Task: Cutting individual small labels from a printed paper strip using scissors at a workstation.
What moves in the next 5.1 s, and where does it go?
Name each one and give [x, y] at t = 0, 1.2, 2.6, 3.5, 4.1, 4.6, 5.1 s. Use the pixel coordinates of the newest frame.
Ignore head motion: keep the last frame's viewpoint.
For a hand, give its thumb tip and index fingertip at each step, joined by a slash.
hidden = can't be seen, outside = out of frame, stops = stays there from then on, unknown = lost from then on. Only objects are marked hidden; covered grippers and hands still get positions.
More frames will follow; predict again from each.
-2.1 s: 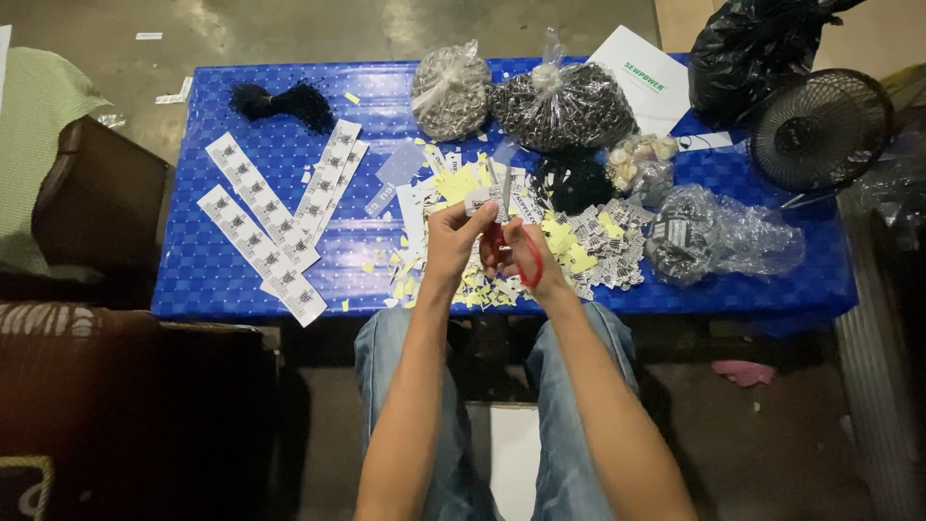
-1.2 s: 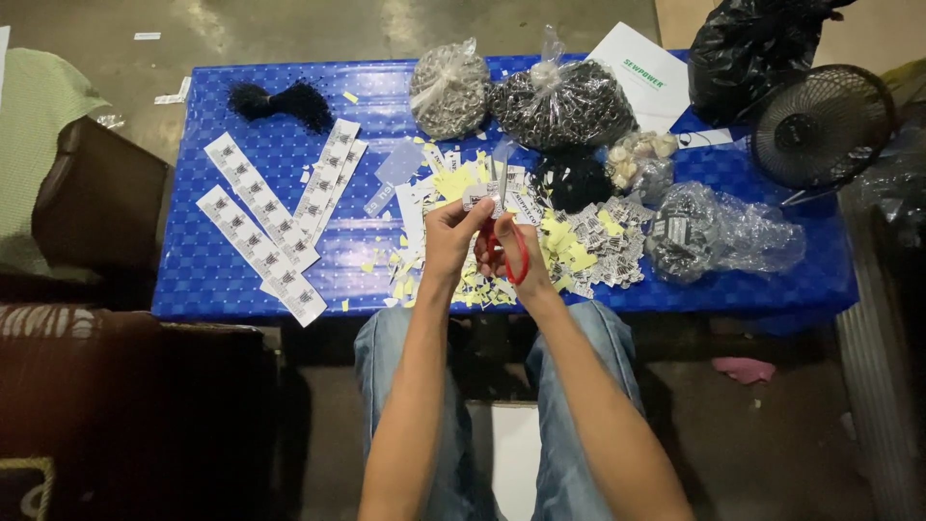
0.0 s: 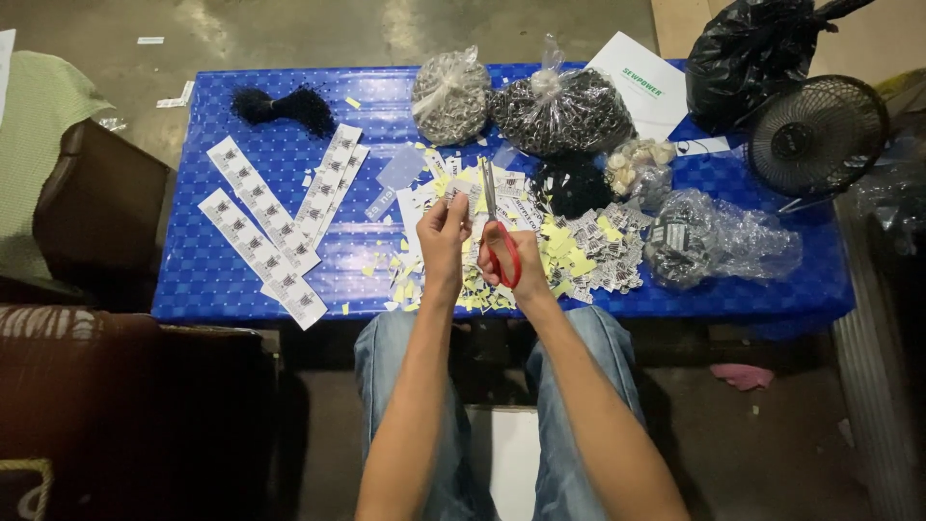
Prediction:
left hand: [465, 195]/[466, 217] [475, 195]/[481, 210] [478, 197]/[480, 217] [468, 191]/[471, 218] [469, 193]/[472, 213] [486, 201]/[483, 223] [476, 205]/[475, 219]
right hand: [484, 215]/[480, 260] [468, 241]/[483, 262] [477, 222]/[474, 266] [480, 228]/[491, 271] [479, 234]/[493, 275] [483, 217]/[474, 262] [482, 218]/[485, 266]

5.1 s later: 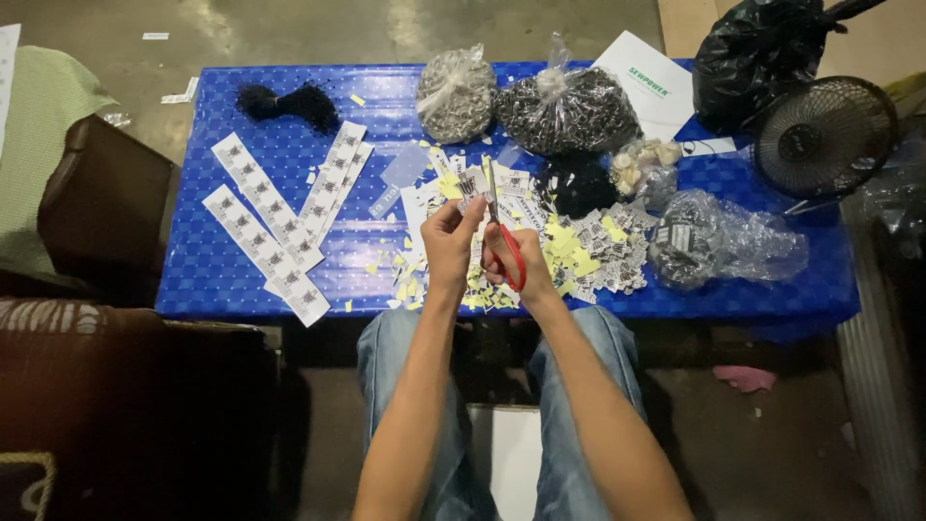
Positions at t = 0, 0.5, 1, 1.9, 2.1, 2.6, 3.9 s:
left hand: [480, 203]/[478, 217] [460, 192]/[468, 213] [460, 190]/[468, 212] [475, 192]/[477, 216] [477, 191]/[482, 214] [465, 191]/[474, 210] [478, 197]/[484, 211]
right hand: [486, 216]/[488, 264] [478, 230]/[493, 273] [481, 233]/[504, 277] [492, 231]/[503, 277] [489, 220]/[481, 268] [483, 226]/[490, 274] [487, 229]/[490, 274]

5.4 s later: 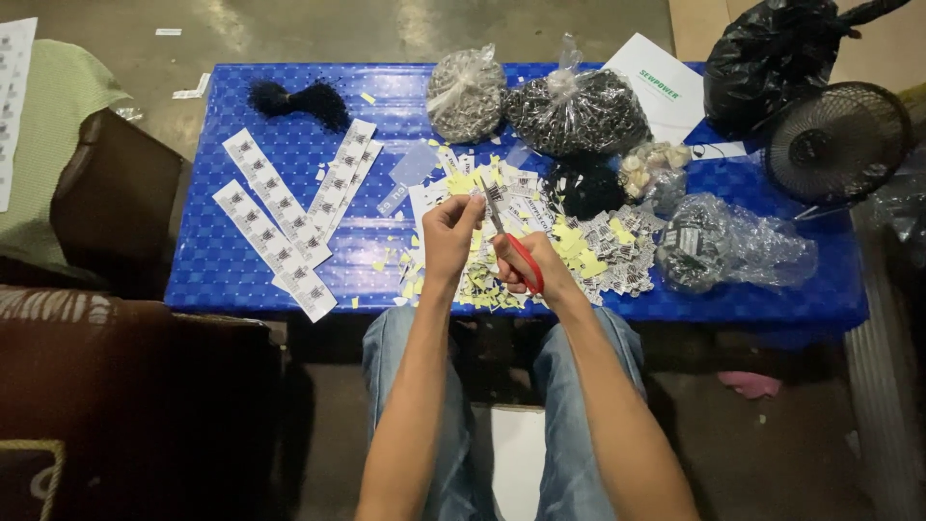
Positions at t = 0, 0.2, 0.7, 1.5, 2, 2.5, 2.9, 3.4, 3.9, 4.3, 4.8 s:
right hand: [490, 230]/[505, 276] [488, 231]/[503, 275] [490, 223]/[488, 271] [494, 222]/[495, 272] [494, 222]/[492, 271] [491, 222]/[489, 268] [493, 217]/[486, 263] [488, 224]/[492, 270] [490, 225]/[496, 273] [490, 222]/[491, 272] [488, 217]/[487, 265]

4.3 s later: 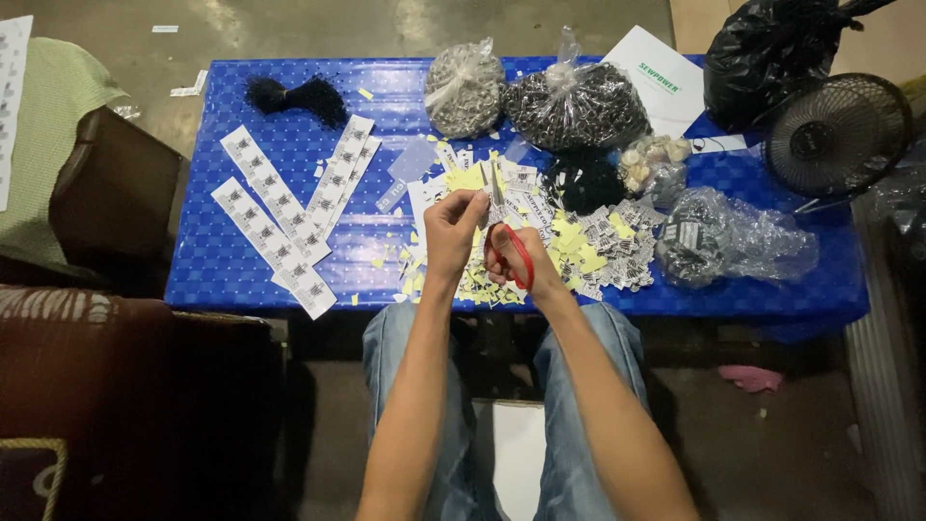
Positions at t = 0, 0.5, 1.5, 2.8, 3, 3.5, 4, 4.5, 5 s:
red-handled scissors: [502, 226] [501, 223] [552, 203] [514, 225] [515, 225] [518, 227] [516, 226] [512, 227] [508, 222]
small printed paper label: [488, 191] [490, 190] [513, 221] [483, 195] [483, 195] [481, 194] [481, 194] [473, 197] [491, 199]
left hand: [485, 193]/[492, 204] [489, 191]/[494, 197] [513, 222]/[509, 232] [493, 197]/[497, 214] [493, 196]/[497, 212] [493, 193]/[496, 212] [495, 191]/[496, 218] [492, 188]/[496, 192] [494, 192]/[499, 196]
right hand: [489, 218]/[490, 268] [488, 213]/[487, 261] [516, 214]/[518, 223] [491, 227]/[501, 261] [492, 226]/[505, 262] [493, 225]/[506, 265] [495, 222]/[509, 266] [491, 228]/[508, 267] [491, 214]/[488, 263]

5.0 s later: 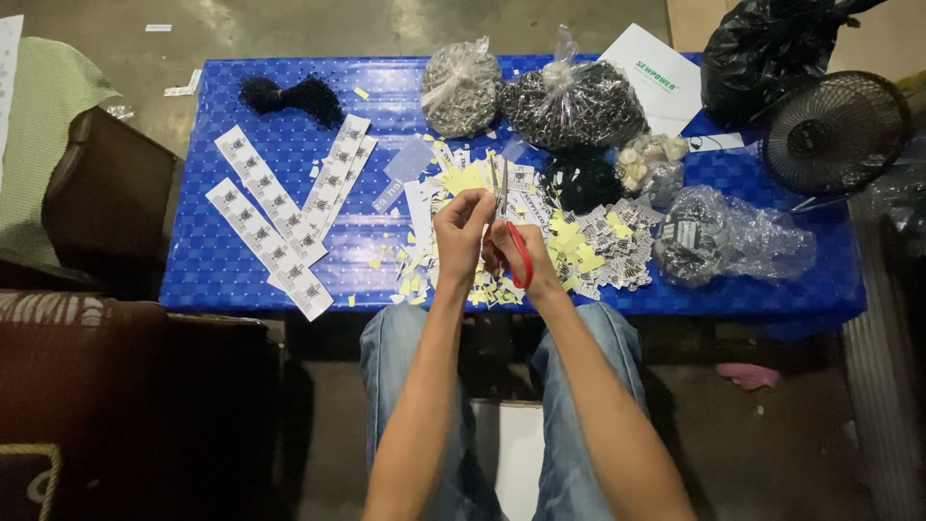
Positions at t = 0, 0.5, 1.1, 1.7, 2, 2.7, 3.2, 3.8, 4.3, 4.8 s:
red-handled scissors: [505, 223] [503, 223] [503, 222] [524, 221] [532, 214] [652, 204] [644, 225] [561, 246] [543, 244] [607, 208]
small printed paper label: [488, 200] [488, 200] [489, 198] [496, 200] [506, 206] hidden hidden hidden hidden hidden
left hand: [491, 192]/[496, 196] [490, 192]/[494, 195] [489, 192]/[492, 198] [496, 192]/[497, 198] [508, 194]/[509, 195] [424, 186]/[437, 215] [405, 189]/[422, 212] [451, 207]/[456, 228] [437, 200]/[447, 216] [420, 194]/[437, 212]
right hand: [488, 215]/[485, 264] [489, 211]/[486, 263] [487, 215]/[492, 262] [506, 217]/[517, 261] [492, 224]/[507, 244] [606, 204]/[614, 217] [607, 223]/[613, 243] [558, 254]/[566, 240] [547, 257]/[555, 242] [609, 220]/[613, 224]

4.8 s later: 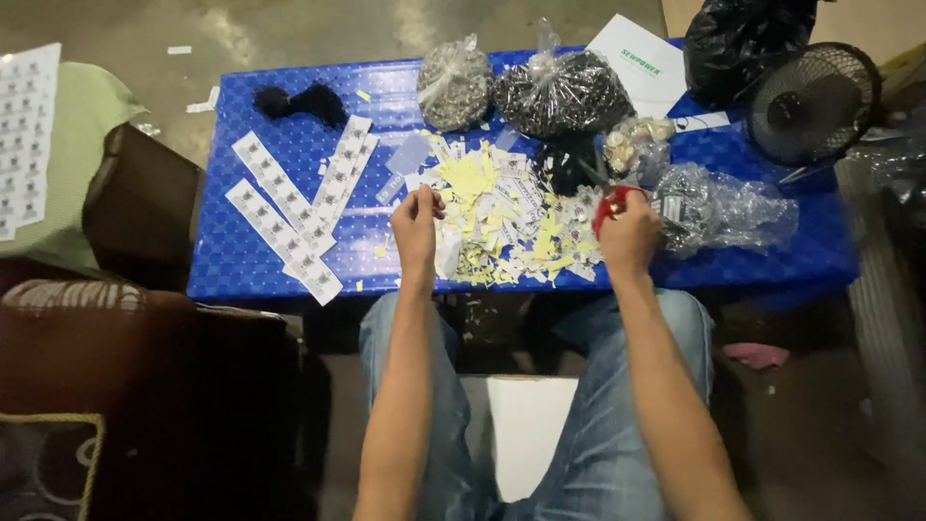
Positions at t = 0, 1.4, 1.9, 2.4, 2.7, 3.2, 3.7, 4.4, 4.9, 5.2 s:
red-handled scissors: [609, 192] [537, 183] [532, 179] [551, 177] [540, 180] [576, 166] [599, 155] [561, 160] [518, 196] [500, 205]
square white printed label piece: hidden hidden [490, 195] [505, 181] [502, 195] [532, 173] [548, 156] [511, 167] [469, 171] [467, 173]
square white printed label piece: hidden hidden hidden hidden hidden hidden [463, 210] [490, 197] hidden hidden
left hand: [425, 185]/[442, 201] [458, 190]/[461, 184] [473, 195]/[462, 184] [453, 209]/[444, 194] [456, 188]/[455, 169] [479, 174]/[481, 170] [439, 215]/[444, 217] [480, 198]/[479, 182] [472, 170]/[471, 173] [472, 175]/[469, 176]
right hand: [612, 204]/[616, 208] [514, 195]/[525, 200] [499, 192]/[511, 192] [519, 182]/[530, 183] [516, 199]/[522, 200] [547, 176]/[555, 175] [566, 160]/[576, 164] [530, 175]/[539, 173] [492, 190]/[504, 212] [473, 211]/[493, 236]

